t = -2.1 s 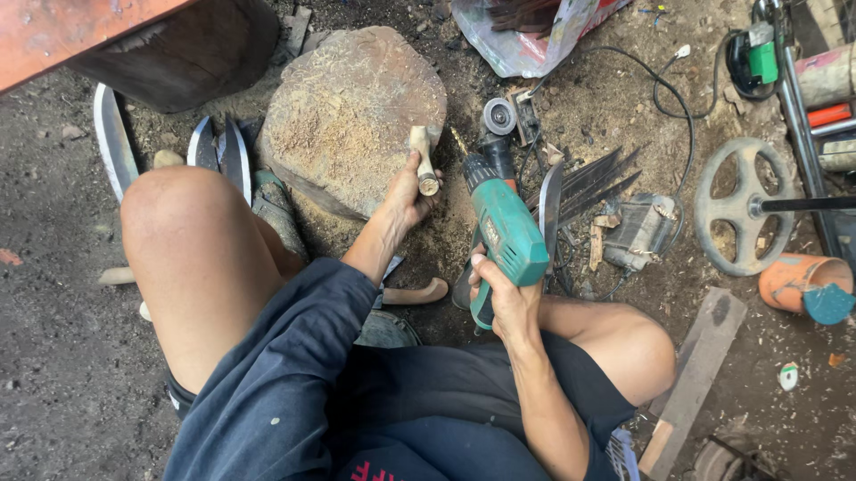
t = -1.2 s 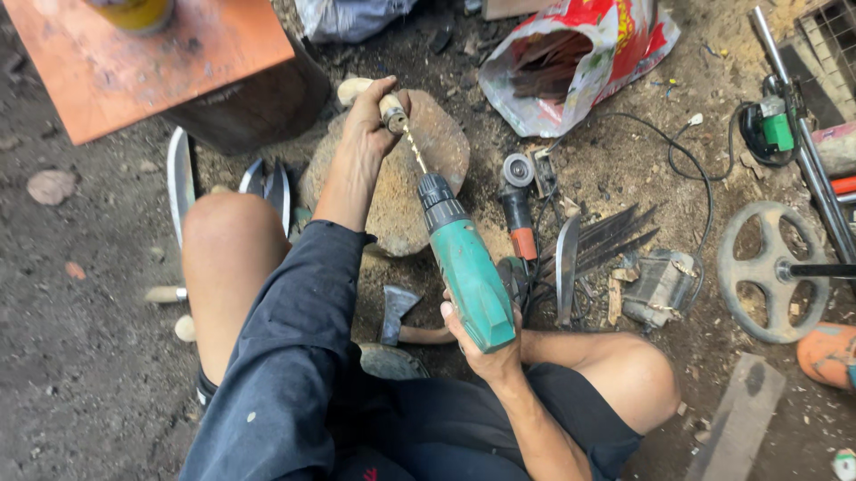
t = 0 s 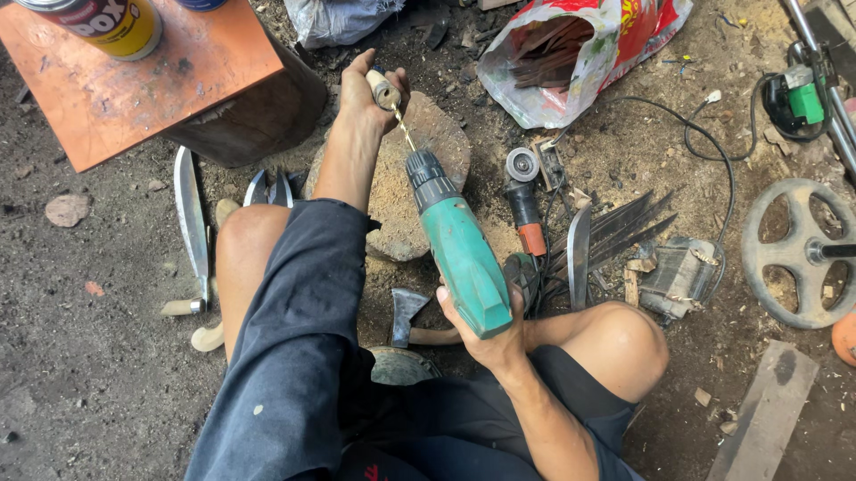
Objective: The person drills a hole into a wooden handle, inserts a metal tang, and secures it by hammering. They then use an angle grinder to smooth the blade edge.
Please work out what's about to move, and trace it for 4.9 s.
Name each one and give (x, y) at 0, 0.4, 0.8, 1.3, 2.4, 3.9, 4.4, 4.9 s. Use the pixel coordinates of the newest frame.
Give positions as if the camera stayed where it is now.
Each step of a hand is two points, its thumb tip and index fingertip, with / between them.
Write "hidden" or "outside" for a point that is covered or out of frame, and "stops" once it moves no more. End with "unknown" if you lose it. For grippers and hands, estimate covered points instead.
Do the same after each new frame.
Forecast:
teal electric drill: (461, 257) (460, 259) (461, 261) (453, 265) (461, 265) (470, 278) (480, 275) (481, 279)
wooden handle with metal ferrule: (383, 88) (381, 86) (381, 85) (382, 82) (381, 85) (399, 95) (394, 108) (382, 95)
left hand: (370, 48)/(392, 71) (370, 45)/(385, 68) (375, 43)/(385, 68) (376, 34)/(397, 64) (361, 43)/(365, 52) (398, 50)/(400, 70) (421, 119)/(406, 129) (379, 60)/(393, 79)
right hand: (443, 291)/(448, 276) (443, 293)/(448, 279) (442, 293)/(445, 276) (438, 303)/(442, 292) (443, 298)/(452, 289) (457, 315)/(469, 300) stops

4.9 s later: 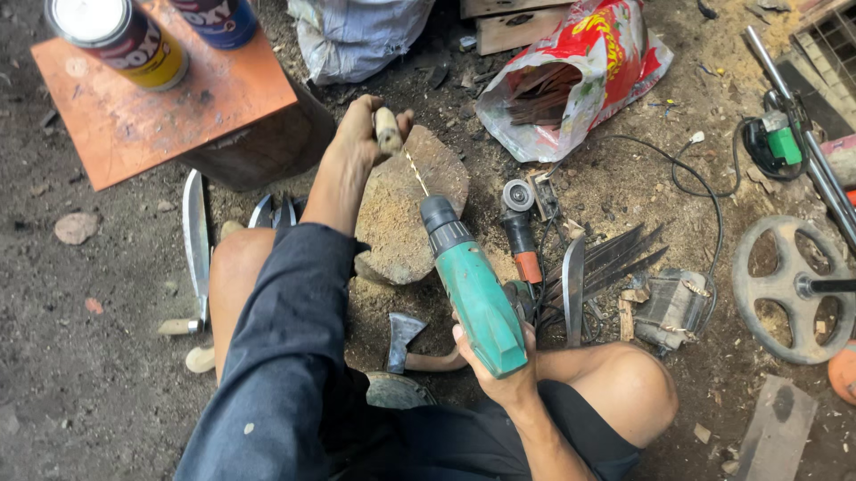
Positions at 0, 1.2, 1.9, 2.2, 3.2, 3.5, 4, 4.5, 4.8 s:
teal electric drill: (476, 297) (455, 317) (448, 305) (453, 294) (441, 289) (440, 285) (444, 274) (454, 271) (453, 276)
left hand: (385, 97)/(396, 114) (413, 105)/(404, 83) (389, 95)/(367, 81) (386, 94)/(363, 83) (380, 98)/(362, 89) (382, 100)/(365, 93) (387, 102)/(371, 94) (391, 105)/(370, 94) (394, 107)/(377, 93)
right hand: (460, 330)/(462, 314) (457, 351)/(490, 307) (444, 342)/(481, 295) (443, 331)/(454, 312) (442, 333)/(456, 294) (433, 327)/(444, 300) (439, 313)/(474, 280) (436, 310)/(444, 301) (437, 316)/(441, 305)

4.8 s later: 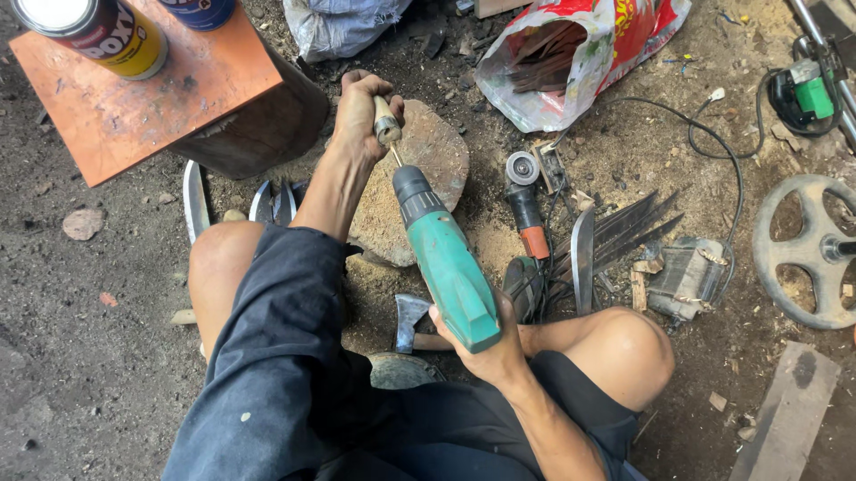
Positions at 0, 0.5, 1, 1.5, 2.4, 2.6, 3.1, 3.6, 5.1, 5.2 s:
teal electric drill: (451, 267) (453, 275) (468, 275) (468, 276) (454, 285) (453, 288) (448, 284) (467, 287) (441, 272) (443, 274)
wooden handle with metal ferrule: (384, 119) (385, 119) (374, 100) (376, 99) (375, 104) (374, 106) (380, 117) (364, 107) (370, 115) (369, 114)
left hand: (387, 86)/(369, 72) (387, 85)/(369, 69) (368, 64)/(356, 60) (374, 63)/(361, 53) (375, 69)/(359, 49) (380, 70)/(368, 57) (385, 79)/(373, 66) (365, 67)/(370, 82) (370, 76)/(357, 62) (370, 77)/(354, 59)
right hand: (434, 310)/(439, 298) (436, 314)/(440, 303) (449, 313)/(448, 288) (447, 311)/(448, 293) (447, 330)/(486, 296) (454, 334)/(494, 296) (453, 323)/(492, 285) (456, 329)/(467, 308) (437, 322)/(453, 289) (439, 323)/(456, 290)

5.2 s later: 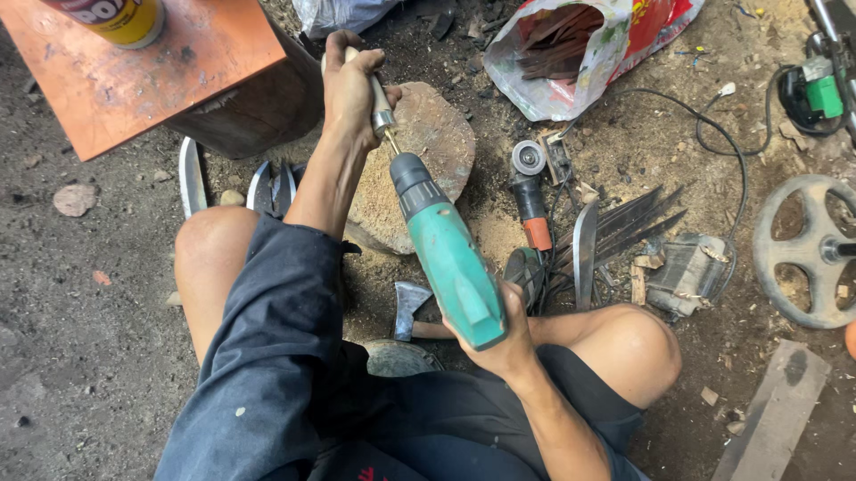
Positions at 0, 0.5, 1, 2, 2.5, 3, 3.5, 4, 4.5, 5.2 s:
teal electric drill: (452, 263) (450, 270) (466, 267) (468, 268) (471, 270) (471, 273) (479, 268) (470, 270) (521, 254) (497, 261)
wooden handle with metal ferrule: (376, 96) (384, 107) (385, 108) (399, 112) (396, 119) (396, 127) (396, 117) (389, 126) (391, 107) (361, 73)
left hand: (377, 57)/(360, 38) (387, 67)/(369, 53) (388, 74)/(367, 52) (410, 82)/(396, 52) (403, 86)/(389, 63) (402, 91)/(387, 67) (403, 90)/(391, 65) (396, 96)/(381, 72) (418, 108)/(376, 56) (334, 59)/(362, 61)
right hand: (448, 313)/(466, 281) (443, 310)/(453, 279) (450, 306)/(455, 298) (450, 310)/(458, 297) (457, 312)/(464, 296) (453, 313)/(460, 297) (460, 309)/(464, 292) (457, 308)/(466, 294) (494, 290)/(496, 257) (471, 299)/(475, 274)

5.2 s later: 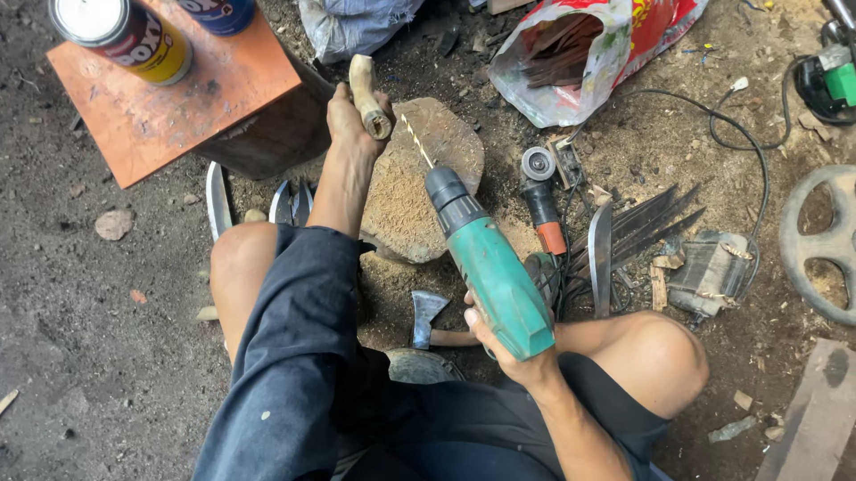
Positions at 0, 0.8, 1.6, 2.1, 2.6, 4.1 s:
teal electric drill: (496, 277) (485, 268) (477, 268) (476, 262) (485, 273) (540, 259)
wooden handle with metal ferrule: (366, 98) (388, 97) (385, 104) (383, 104) (376, 105) (362, 81)
left hand: (340, 86)/(367, 86) (403, 74)/(393, 66) (393, 83)/(384, 82) (388, 82)/(377, 81) (380, 69)/(378, 74) (362, 65)/(343, 44)
right hand: (471, 315)/(474, 290) (463, 305)/(469, 286) (455, 302)/(458, 288) (458, 299)/(462, 285) (464, 315)/(467, 303) (507, 296)/(515, 252)

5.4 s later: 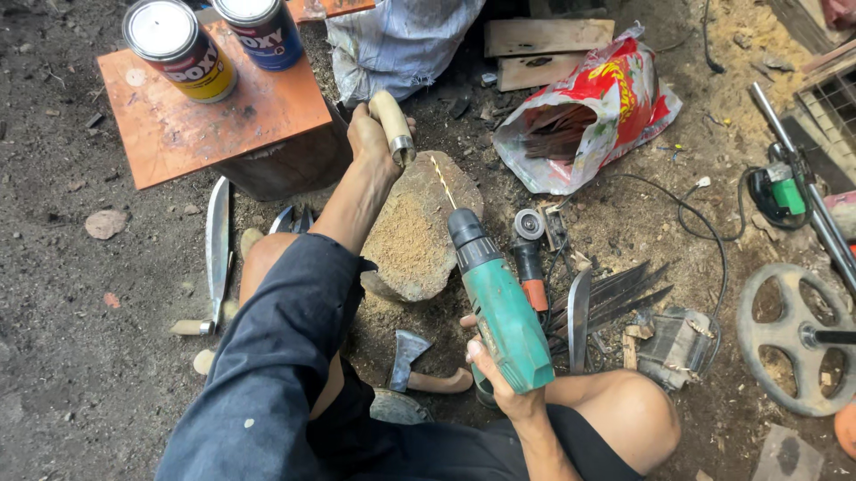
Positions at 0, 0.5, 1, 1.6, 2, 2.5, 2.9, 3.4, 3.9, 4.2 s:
teal electric drill: (503, 315) (514, 294) (527, 219) (464, 252) (458, 245) (455, 251) (456, 259) stops
wooden handle with metal ferrule: (392, 126) (396, 123) (388, 103) (376, 87) (381, 87) (391, 92) (390, 95) (388, 91) stops
left hand: (362, 104)/(391, 105) (401, 85)/(391, 89) (366, 75)/(387, 73) (370, 53)/(375, 65) (397, 69)/(392, 75) (403, 73)/(400, 76) (403, 73)/(399, 78) (397, 69)/(396, 76) (401, 68)/(389, 66) (399, 69)/(387, 67)
right hand: (476, 346)/(481, 313) (484, 325)/(495, 282) (491, 248)/(500, 211) (438, 292)/(441, 280) (431, 284)/(435, 274) (423, 289)/(426, 280) (425, 298)/(428, 287) stops

